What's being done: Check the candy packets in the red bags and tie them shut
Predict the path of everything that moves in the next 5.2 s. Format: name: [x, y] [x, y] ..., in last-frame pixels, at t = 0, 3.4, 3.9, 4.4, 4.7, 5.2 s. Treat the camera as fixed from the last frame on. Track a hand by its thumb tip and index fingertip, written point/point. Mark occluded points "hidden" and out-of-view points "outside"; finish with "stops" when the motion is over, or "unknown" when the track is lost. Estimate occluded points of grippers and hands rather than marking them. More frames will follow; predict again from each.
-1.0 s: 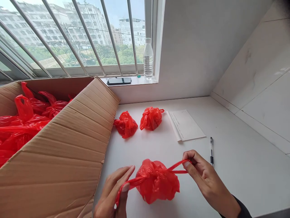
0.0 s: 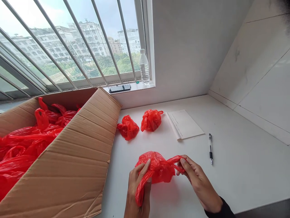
red plastic bag of candy: [155, 168] hidden [17, 177] hidden hidden hidden
red plastic bag of candy: [151, 121] [151, 121] [151, 121] [151, 141] [162, 167] [162, 170]

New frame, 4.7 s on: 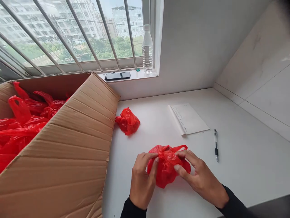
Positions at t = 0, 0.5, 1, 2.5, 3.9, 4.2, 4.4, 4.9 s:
red plastic bag of candy: [167, 165] [168, 169] [164, 168] [160, 170] [167, 179] [167, 182] [167, 180] [165, 180]
left hand: [156, 157]/[159, 155] [157, 168]/[160, 157] [142, 159]/[138, 155] [143, 158]/[146, 162] [155, 169]/[153, 182] [157, 169]/[151, 200] [161, 170]/[155, 195] [156, 169]/[149, 196]
right hand: [176, 163]/[173, 160] [178, 166]/[176, 161] [193, 159]/[192, 161] [189, 177]/[179, 182] [198, 179]/[196, 193] [184, 175]/[173, 169] [183, 165]/[175, 166] [174, 172]/[171, 170]

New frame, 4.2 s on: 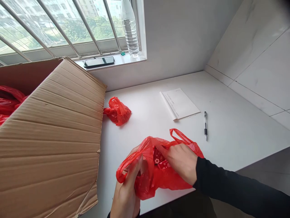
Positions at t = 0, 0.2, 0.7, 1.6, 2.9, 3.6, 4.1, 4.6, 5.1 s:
left hand: [142, 155]/[138, 185] [145, 155]/[141, 180] [141, 155]/[137, 181] [140, 159]/[136, 186] [140, 153]/[139, 178] [136, 157]/[138, 183] [141, 159]/[142, 181] [136, 155]/[140, 151] [133, 154]/[139, 150]
right hand: [174, 157]/[163, 153] [173, 148]/[166, 150] [165, 156]/[162, 154] [170, 143]/[170, 148] [169, 151]/[165, 149] unknown

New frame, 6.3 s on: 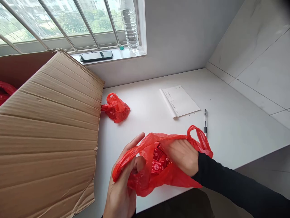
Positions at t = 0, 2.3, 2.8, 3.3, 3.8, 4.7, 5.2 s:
left hand: [137, 151]/[139, 136] [137, 149]/[139, 144] [137, 145]/[139, 135] [138, 147]/[139, 136] [142, 147]/[142, 136] [141, 149]/[141, 136] [140, 148]/[141, 136]
right hand: [163, 151]/[160, 151] [161, 196]/[168, 201] [182, 163]/[175, 165] [180, 173]/[168, 168] [190, 164]/[177, 154] [188, 151]/[183, 158] unknown

